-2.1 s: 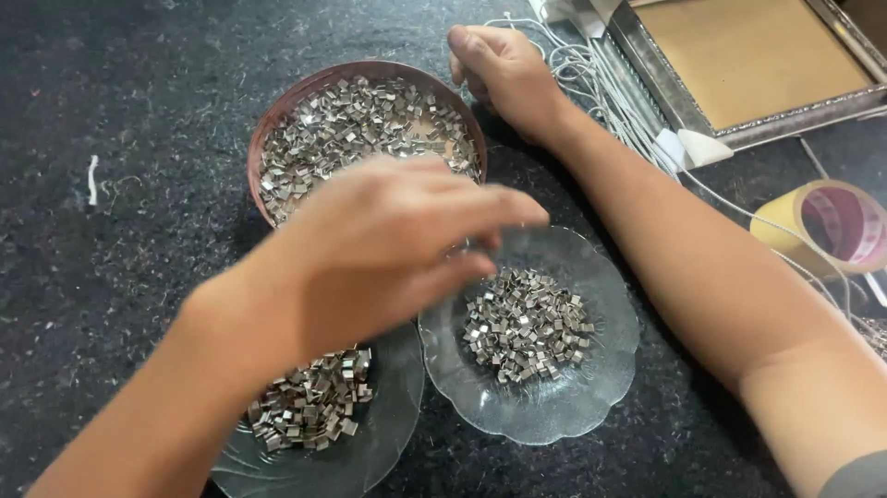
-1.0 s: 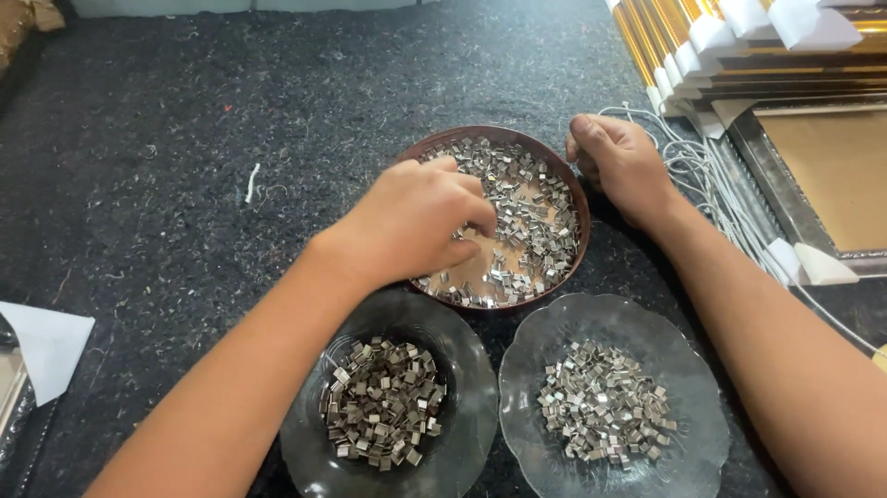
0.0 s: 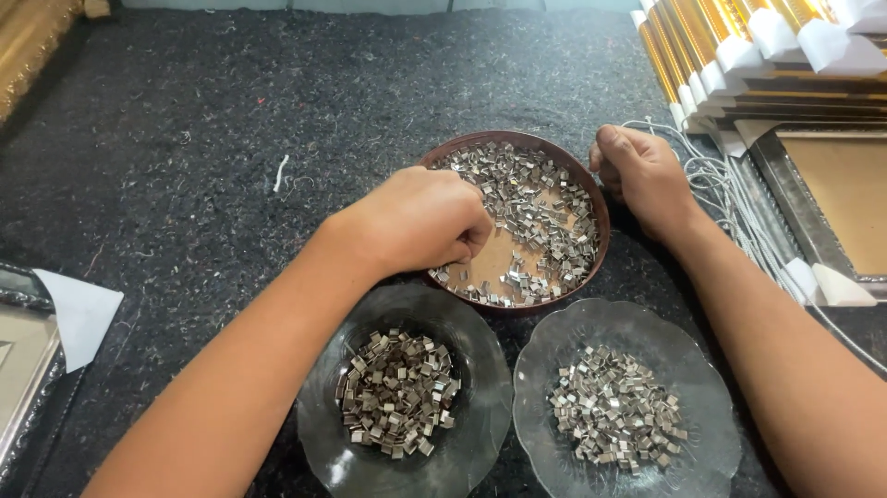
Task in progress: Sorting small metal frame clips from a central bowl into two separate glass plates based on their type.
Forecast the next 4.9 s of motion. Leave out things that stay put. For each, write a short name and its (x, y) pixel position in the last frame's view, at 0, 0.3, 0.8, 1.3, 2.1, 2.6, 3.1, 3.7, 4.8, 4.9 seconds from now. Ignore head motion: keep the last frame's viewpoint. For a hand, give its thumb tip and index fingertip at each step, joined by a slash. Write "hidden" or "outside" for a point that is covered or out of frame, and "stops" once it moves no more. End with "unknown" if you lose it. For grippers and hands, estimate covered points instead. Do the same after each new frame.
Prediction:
small silver metal clips: (467, 245) (467, 244) (473, 230) (453, 234) (591, 206) hidden hidden hidden hidden hidden
small silver metal clip: hidden hidden hidden hidden hidden hidden hidden (490, 215) (564, 247) (599, 306)
left hand: (462, 258)/(458, 253) (462, 255)/(458, 251) (454, 232)/(464, 229) (445, 231)/(461, 241) (589, 203)/(590, 202) (626, 228)/(593, 180) (406, 197)/(401, 164) (400, 187)/(404, 172) (398, 193)/(402, 173) (399, 196)/(405, 174)
right hand: (604, 128)/(587, 164) (605, 126)/(589, 164) (603, 126)/(586, 164) (602, 128)/(585, 166) (606, 132)/(604, 173) (612, 130)/(597, 171) (607, 122)/(586, 157) (507, 215)/(499, 213) (579, 252)/(569, 253) (621, 320)/(602, 306)

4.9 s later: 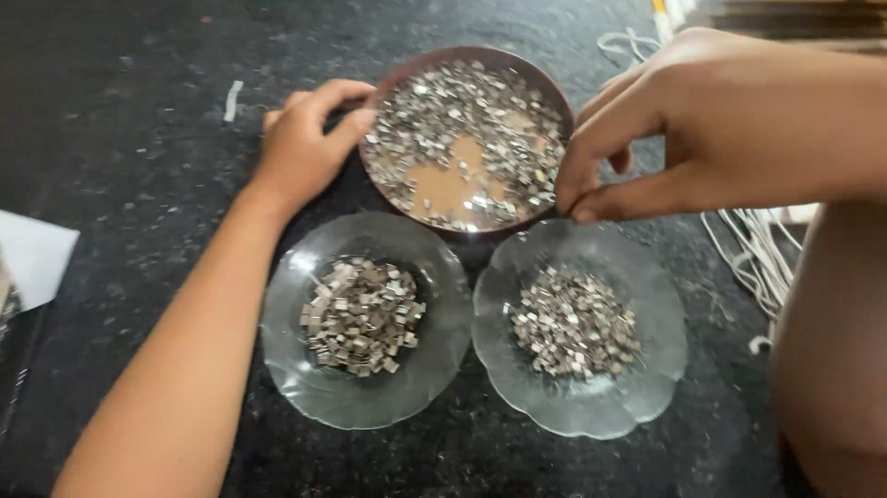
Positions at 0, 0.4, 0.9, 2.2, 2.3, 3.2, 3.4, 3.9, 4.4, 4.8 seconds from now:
small silver metal clips: hidden hidden hidden (481, 149) (481, 152) (492, 145) (492, 128) (501, 124) (498, 138) (500, 134)
right hand: (589, 229)/(572, 218) (580, 162)/(550, 157) (500, 141)/(470, 145) (497, 157)/(487, 148) (496, 157)/(487, 150) (500, 142)/(492, 146) (506, 134)/(494, 127) (509, 123)/(507, 119) (509, 142)/(505, 133) (517, 142)/(508, 137)

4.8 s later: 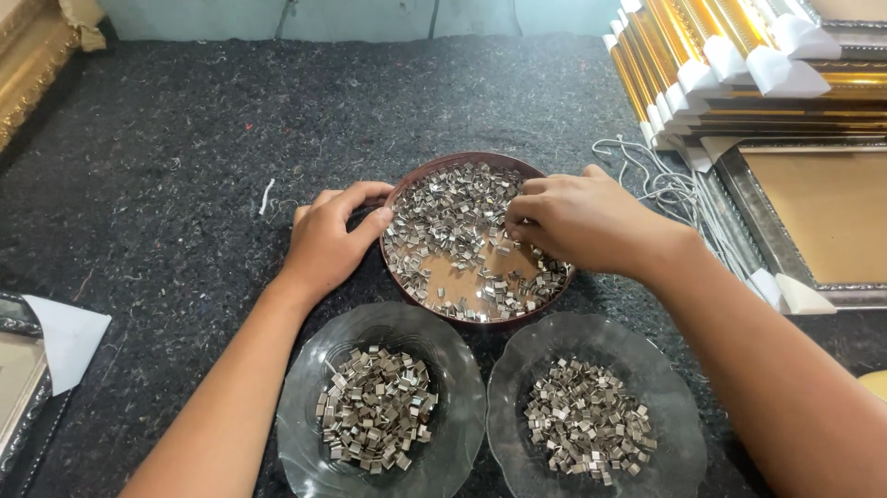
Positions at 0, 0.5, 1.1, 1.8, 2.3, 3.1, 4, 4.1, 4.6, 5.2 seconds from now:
small silver metal clips: (509, 231) (514, 245) (501, 242) (605, 296) hidden hidden hidden hidden hidden hidden
small silver metal clips: hidden hidden hidden hidden hidden hidden (494, 223) (496, 214) (514, 199) (520, 223)
right hand: (525, 239)/(516, 233) (527, 250)/(518, 245) (513, 250)/(514, 237) (622, 309)/(605, 299) (603, 286)/(599, 281) (532, 186)/(521, 181) (502, 226)/(501, 221) (505, 220)/(504, 212) (527, 204)/(525, 197) (532, 227)/(527, 220)

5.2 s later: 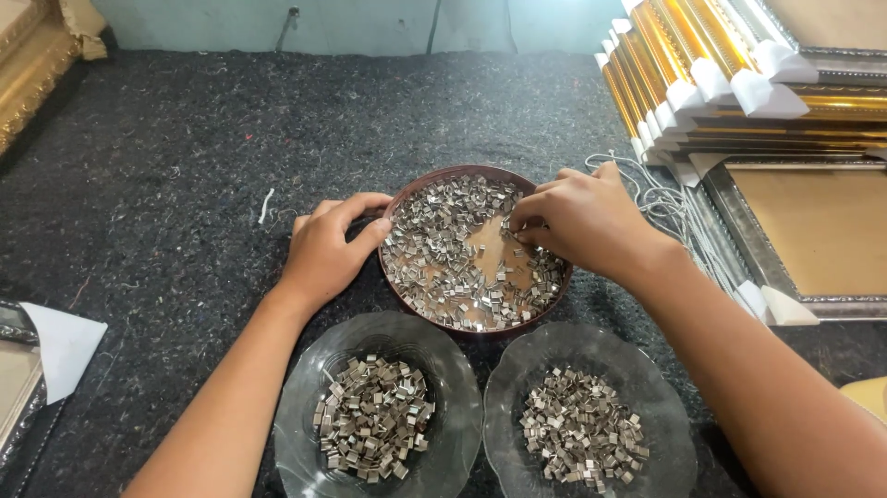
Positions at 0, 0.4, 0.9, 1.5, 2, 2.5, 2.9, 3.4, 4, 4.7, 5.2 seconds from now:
small silver metal clips: (514, 234) (479, 237) (484, 248) (574, 311) hidden hidden hidden hidden hidden hidden hidden
right hand: (526, 238)/(521, 231) (488, 244)/(487, 235) (495, 249)/(492, 244) (587, 310)/(600, 318) (639, 338)/(610, 350) (592, 286)/(580, 292) (543, 227)/(534, 226) (516, 244)/(519, 232) (525, 232)/(525, 224) (530, 221)/(532, 217) (520, 243)/(519, 233)

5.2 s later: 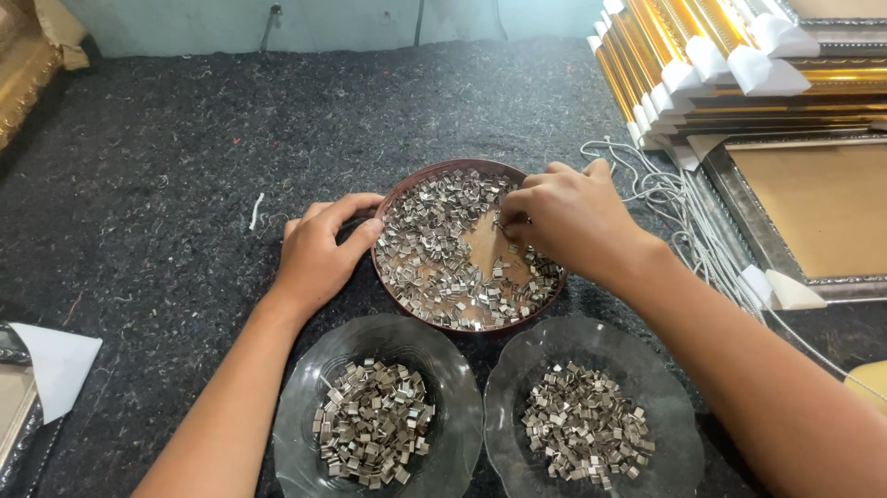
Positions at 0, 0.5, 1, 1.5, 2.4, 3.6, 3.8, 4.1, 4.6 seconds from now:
small silver metal clips: hidden hidden hidden hidden hidden (474, 266) (483, 263) (493, 265) (480, 277)
right hand: (513, 236)/(512, 225) (515, 217)/(512, 210) (500, 233)/(495, 234) (512, 217)/(510, 217) (470, 321)/(486, 329) (486, 270)/(478, 273) (499, 265)/(489, 267) (498, 276)/(485, 268) (486, 294)/(482, 276)

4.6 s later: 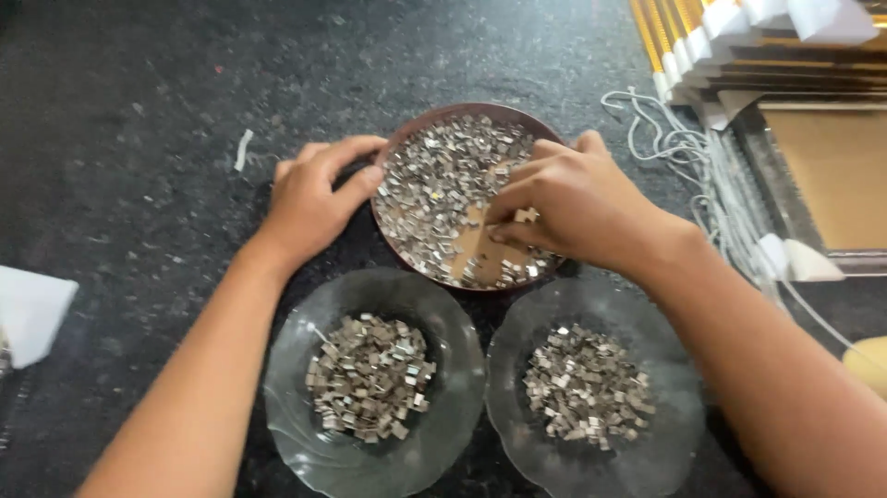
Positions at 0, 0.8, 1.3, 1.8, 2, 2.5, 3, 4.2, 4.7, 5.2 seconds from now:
small silver metal clips: (489, 230) (646, 306) hidden hidden hidden hidden hidden hidden hidden hidden
small silver metal clips: hidden hidden hidden (497, 202) (495, 224) (489, 206) (504, 208) (523, 215) (513, 253) (509, 253)
right hand: (495, 248)/(491, 229) (667, 325)/(637, 313) (498, 228)/(477, 214) (497, 207)/(490, 201) (493, 235)/(492, 222) (495, 215)/(480, 207) (508, 214)/(520, 213) (529, 223)/(515, 222) (524, 269)/(516, 261) (521, 264)/(519, 255)

